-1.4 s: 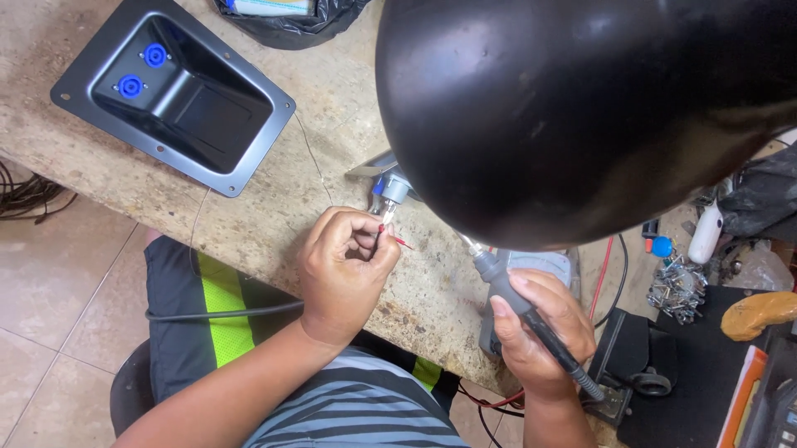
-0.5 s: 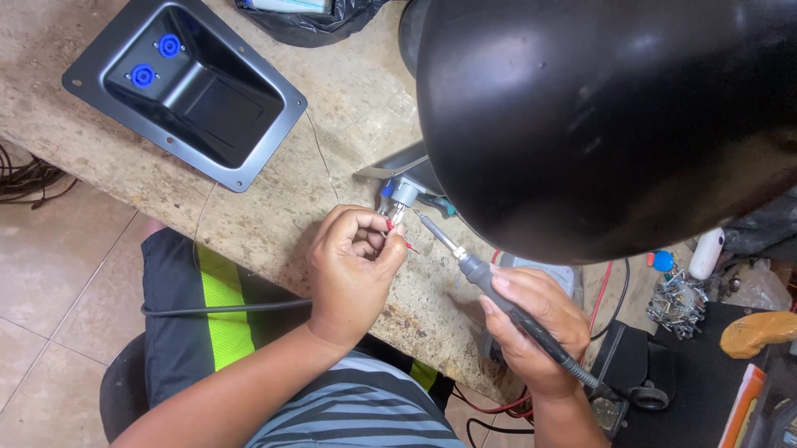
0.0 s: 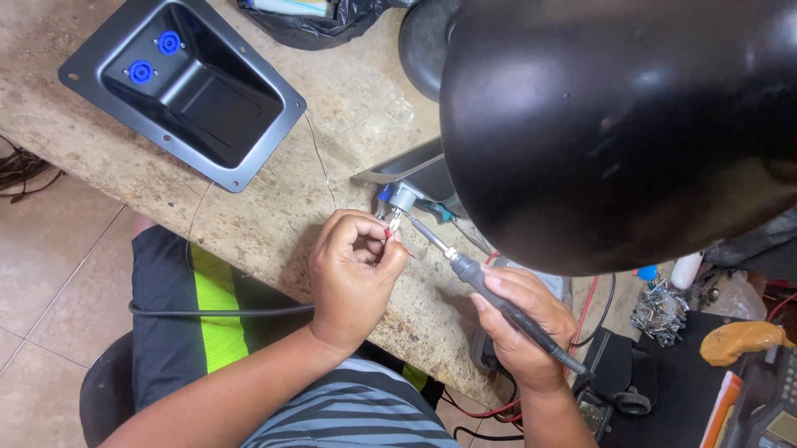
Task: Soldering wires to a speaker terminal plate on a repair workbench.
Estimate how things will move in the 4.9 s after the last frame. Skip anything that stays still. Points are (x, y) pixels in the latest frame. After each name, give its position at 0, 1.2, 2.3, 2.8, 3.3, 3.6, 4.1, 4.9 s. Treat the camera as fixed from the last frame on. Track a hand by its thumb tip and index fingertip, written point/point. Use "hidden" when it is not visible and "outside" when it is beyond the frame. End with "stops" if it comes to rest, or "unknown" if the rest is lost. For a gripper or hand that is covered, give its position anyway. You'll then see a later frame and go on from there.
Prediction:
grey soldering iron: (486, 286) (596, 272) (498, 279) (485, 290) (478, 285) (487, 284) (483, 276) (625, 282)
black cable with red and white wire ends: (271, 311) (264, 318) (252, 308) (259, 304) (263, 307) (265, 306) stops
right hand: (473, 298)/(486, 280) (581, 223)/(568, 235) (498, 298)/(511, 275) (479, 303)/(491, 284) (476, 303)/(487, 282) (486, 300)/(496, 280) (478, 292)/(485, 273) (588, 236)/(598, 230)

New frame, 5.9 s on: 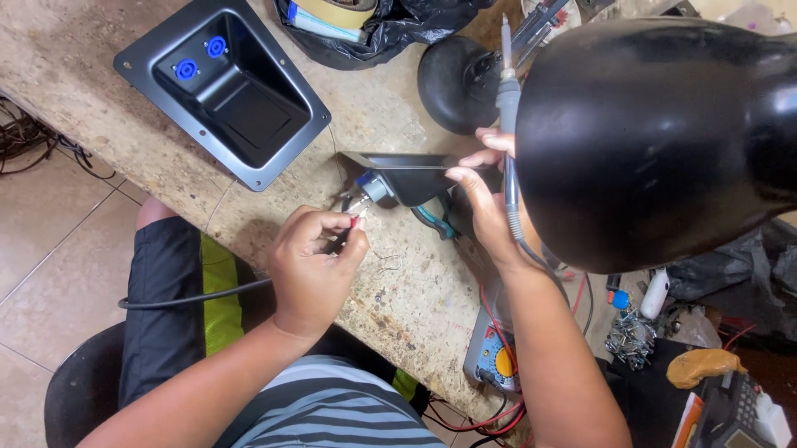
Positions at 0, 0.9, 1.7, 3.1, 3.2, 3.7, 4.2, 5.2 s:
grey soldering iron: (509, 124) (518, 157) (519, 251) (614, 420) stops
black cable with red and white wire ends: (239, 290) (190, 276) (215, 229) (333, 147) (332, 140) (333, 139) (334, 141) (216, 244)
black speaker terminal plate: (408, 174) (410, 175) (412, 163) (414, 162) (417, 156) (419, 158) (418, 158) (439, 208)
teal-handled pliers: (441, 227) (441, 227) (441, 227) (441, 227) (441, 227) (441, 227) (441, 227) (408, 232)
left hand: (351, 228)/(348, 224) (330, 206)/(329, 203) (367, 184)/(378, 178) (367, 146)/(361, 147) (368, 139)/(360, 139) (371, 142)/(362, 138) (372, 143)/(362, 140) (396, 178)/(390, 177)
right hand: (450, 164)/(487, 138) (459, 201)/(504, 172) (477, 171)/(507, 163) (546, 435)/(576, 440) (544, 434)/outside (496, 238)/(514, 230) (507, 232)/(515, 239) (425, 229)/(446, 236)

